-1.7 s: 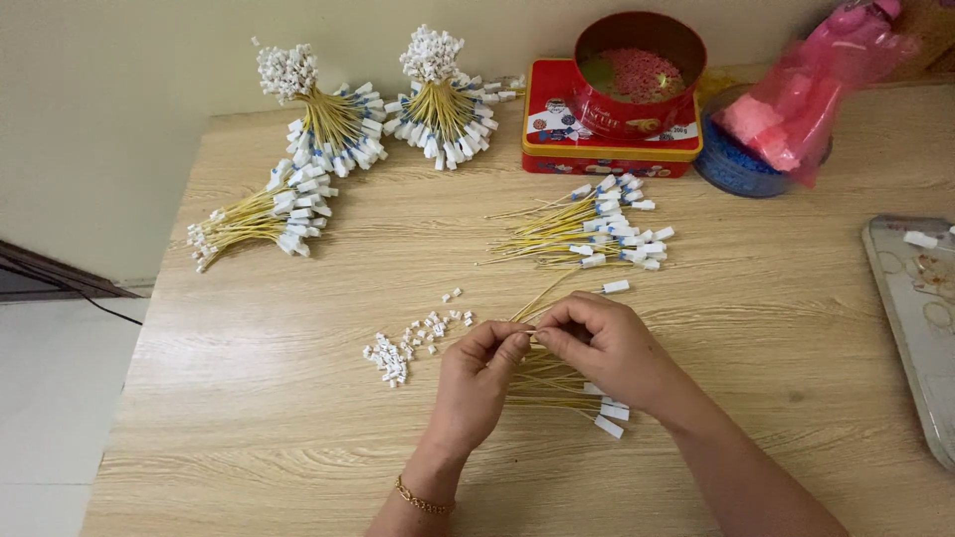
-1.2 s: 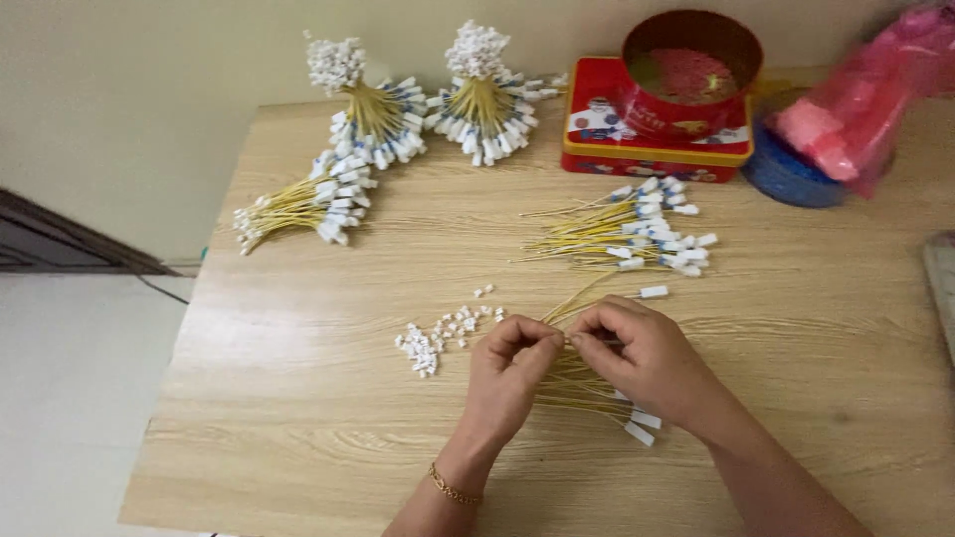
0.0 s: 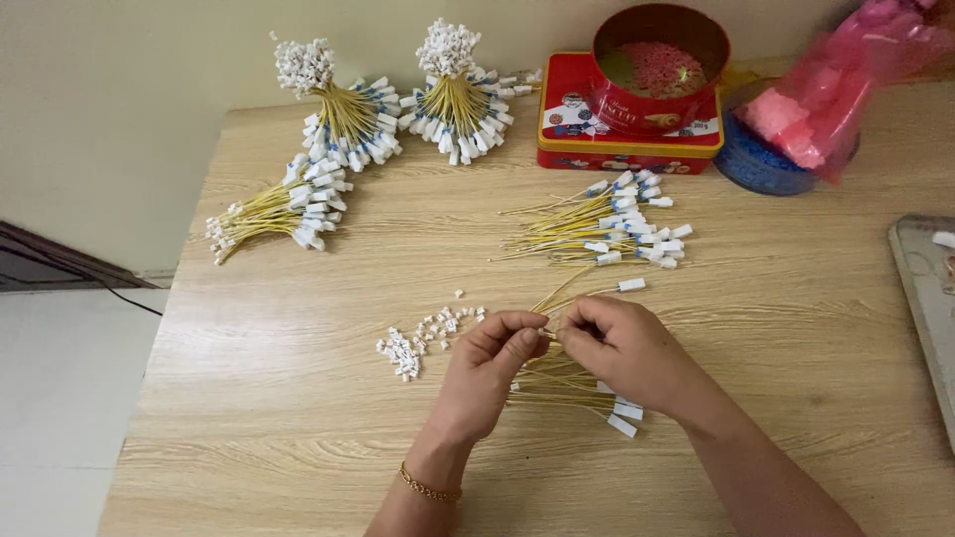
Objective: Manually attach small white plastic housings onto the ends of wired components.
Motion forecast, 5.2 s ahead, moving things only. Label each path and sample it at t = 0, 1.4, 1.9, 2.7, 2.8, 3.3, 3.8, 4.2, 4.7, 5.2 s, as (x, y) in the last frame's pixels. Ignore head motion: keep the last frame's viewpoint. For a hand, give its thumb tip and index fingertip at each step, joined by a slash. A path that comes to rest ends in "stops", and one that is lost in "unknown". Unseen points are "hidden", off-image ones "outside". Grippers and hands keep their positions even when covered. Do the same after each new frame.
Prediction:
yellow wire with white connector: (588, 294) (588, 294) (594, 305) (605, 325) (612, 320) (580, 324) (590, 325) (608, 321) (599, 326) (600, 331)
left hand: (531, 335)/(544, 323) (538, 342)/(550, 333) (529, 348)/(535, 339) (577, 336)/(575, 323) (548, 335)/(549, 328) (543, 334)/(546, 332) (540, 331)/(546, 329) (469, 296)/(463, 282) (467, 299)/(465, 299) (534, 327)/(543, 315)
right hand: (563, 336)/(565, 341) (565, 344)/(568, 340) (585, 305)/(593, 315) (649, 324)/(630, 312) (680, 300)/(664, 304) (562, 331)/(562, 328) (562, 329)/(559, 334) (578, 319)/(578, 321) (566, 326)/(567, 331) (570, 330)/(573, 336)

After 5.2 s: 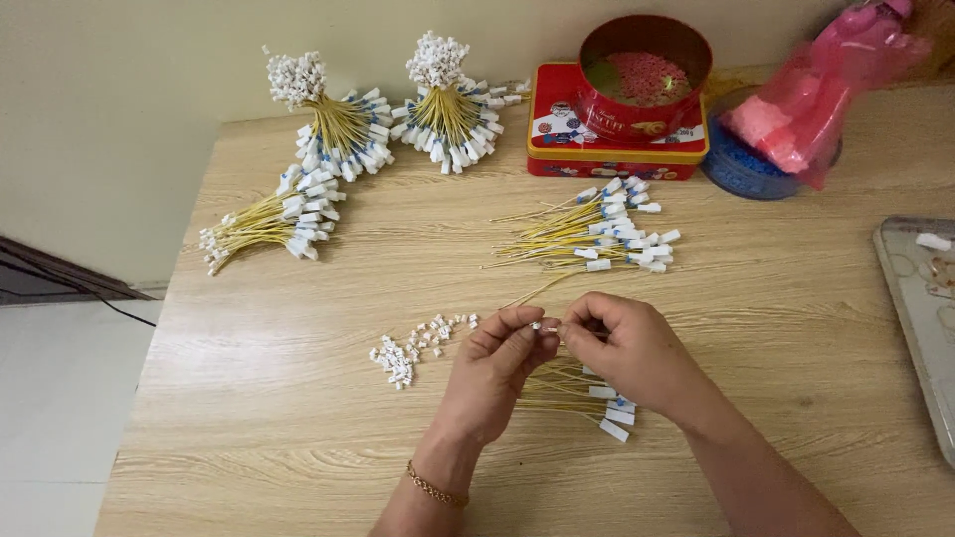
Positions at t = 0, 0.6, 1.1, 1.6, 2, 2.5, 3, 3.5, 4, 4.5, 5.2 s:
yellow wire with white connector: hidden hidden hidden hidden (584, 264) (583, 315) (579, 328) (579, 333) (605, 327) (596, 332) (593, 327)
left hand: (528, 329)/(537, 317) (534, 334)/(541, 321) (540, 338)/(549, 328) (515, 352)/(529, 337) (528, 327)/(529, 301) (546, 332)/(552, 334) (545, 329)/(540, 329) (536, 338)/(540, 331) (449, 313)/(448, 298) (474, 318)/(469, 316) (517, 323)/(518, 315)
right hand: (564, 331)/(567, 338) (565, 334)/(567, 337) (559, 337)/(565, 333) (601, 266)/(602, 254) (595, 281)/(599, 266) (623, 320)/(623, 308) (557, 341)/(559, 320) (556, 336)/(558, 328) (574, 330)/(579, 326) (562, 336)/(566, 336) (560, 329)/(562, 335)

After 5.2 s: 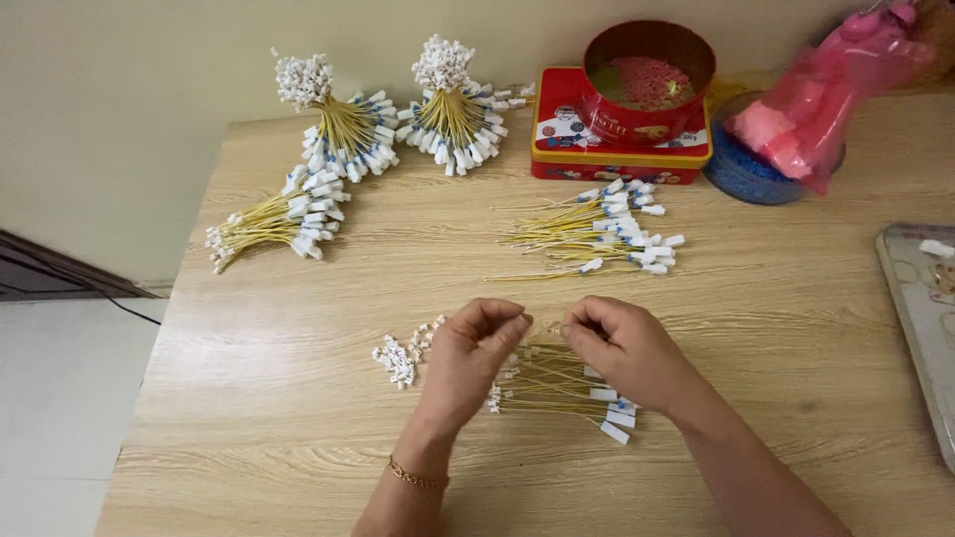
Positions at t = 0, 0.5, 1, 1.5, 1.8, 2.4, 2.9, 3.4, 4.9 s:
yellow wire with white connector: (598, 330) (600, 338) (599, 342) (601, 342) (602, 343) (592, 347) (581, 343) hidden hidden
yellow wire with white connector: (546, 276) (546, 276) (546, 276) (546, 276) (546, 276) (546, 276) (551, 272) (576, 306) (588, 329)
small white plastic housing: (527, 315) (545, 332) (546, 338) (549, 339) hidden hidden hidden hidden hidden
left hand: (522, 325)/(523, 317) (531, 337)/(540, 324) (533, 341)/(540, 328) (539, 345)/(545, 331) (553, 349)/(558, 336) (542, 345)/(546, 341) (528, 342)/(530, 321) (564, 314)/(561, 308) (530, 327)/(534, 332)
right hand: (566, 331)/(567, 338) (568, 336)/(572, 337) (569, 343)/(572, 337) (567, 343)/(572, 337) (566, 339)/(572, 335) (555, 344)/(561, 341) (593, 272)/(596, 263) (608, 316)/(607, 294) (552, 332)/(554, 327)

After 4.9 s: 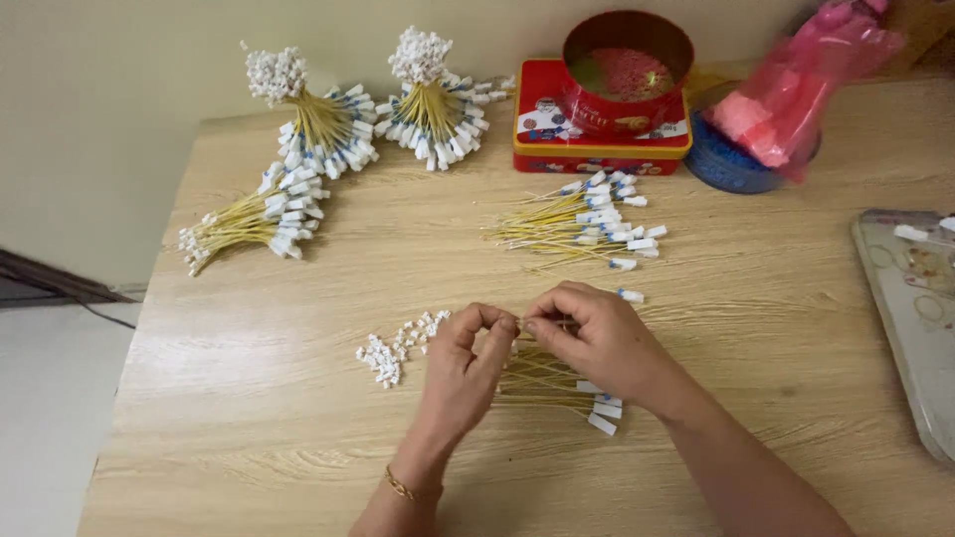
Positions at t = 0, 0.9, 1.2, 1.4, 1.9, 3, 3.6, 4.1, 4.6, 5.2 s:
small white plastic housing: hidden hidden (495, 325) (502, 329) (521, 331) (518, 329) (521, 333) hidden hidden hidden
left hand: (508, 323)/(513, 328) (458, 324)/(448, 324) (489, 328)/(484, 324) (503, 337)/(501, 323) (509, 336)/(520, 331) (502, 331)/(513, 322) (507, 336)/(516, 327) (519, 338)/(526, 327) (507, 342)/(508, 329) (545, 316)/(541, 289)
right hand: (530, 328)/(532, 322) (531, 337)/(534, 338) (532, 339)/(535, 339) (534, 337)/(537, 338) (538, 335)/(543, 337) (540, 332)/(543, 332) (537, 336)/(543, 332) (536, 334)/(543, 328) (612, 282)/(619, 271) (599, 291)/(606, 290)

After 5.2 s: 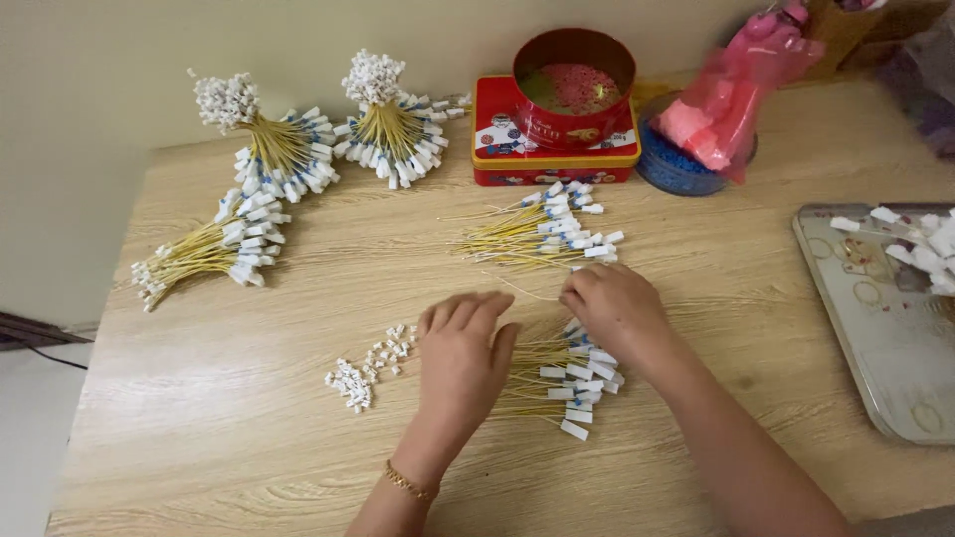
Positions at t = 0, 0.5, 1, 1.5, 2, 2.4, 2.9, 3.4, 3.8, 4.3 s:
yellow wire with white connector: (543, 297) (546, 311) (531, 333) (530, 338) (534, 334) (528, 338) (520, 346) (529, 331) (532, 325) (530, 334)
left hand: (513, 325)/(507, 299) (505, 339)/(505, 333) (486, 346)/(485, 341) (480, 349)/(481, 344) (462, 345)/(468, 334) (470, 345)/(476, 342) (463, 365)/(466, 358) (414, 330)/(406, 329) (427, 322)/(423, 315) (462, 332)/(476, 323)
right hand: (565, 297)/(572, 296) (587, 297)/(590, 286) (500, 347)/(497, 333) (505, 345)/(505, 335) (498, 337)/(497, 335) (494, 345)/(492, 343) (494, 359)/(496, 349) (497, 338)/(502, 336) (499, 330)/(503, 333) (497, 340)/(504, 336)

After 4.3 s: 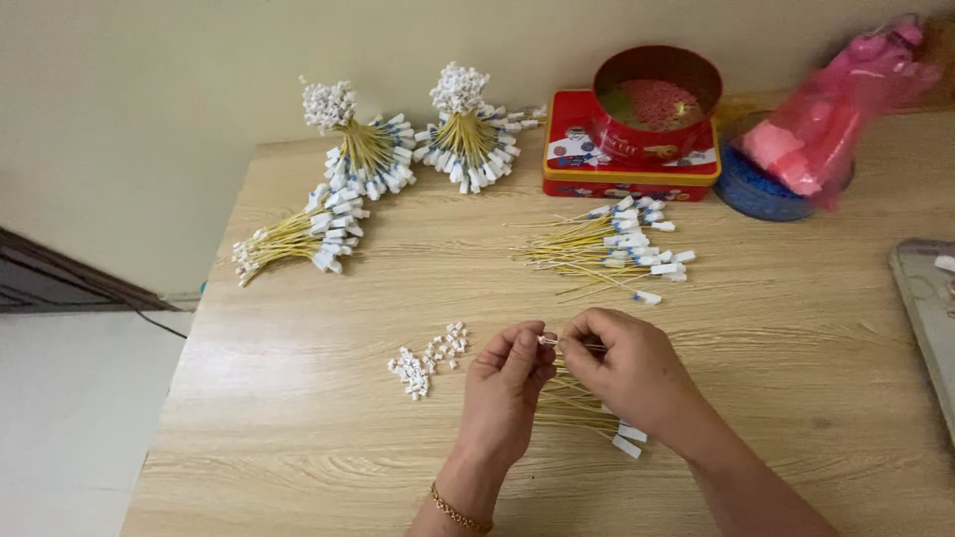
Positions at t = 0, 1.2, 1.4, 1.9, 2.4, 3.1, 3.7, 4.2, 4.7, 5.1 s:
yellow wire with white connector: (612, 280) (612, 280) (612, 280) (612, 280) (612, 280) (608, 330) (595, 342) stops
left hand: (527, 335)/(540, 328) (530, 341)/(535, 329) (538, 345)/(539, 332) (541, 346)/(545, 336) (544, 360)/(542, 347) (563, 347)/(561, 347) (547, 353)/(548, 350) (545, 353)/(545, 345) (519, 353)/(520, 347) (461, 327)/(457, 328)
right hand: (563, 347)/(569, 343) (569, 353)/(577, 345) (569, 350)/(579, 342) (564, 347)/(569, 350) (643, 304)/(655, 286) (654, 335)/(648, 327) (568, 346)/(569, 336) (572, 355)/(571, 345) (569, 353)/(571, 348) (562, 354)/(558, 349)

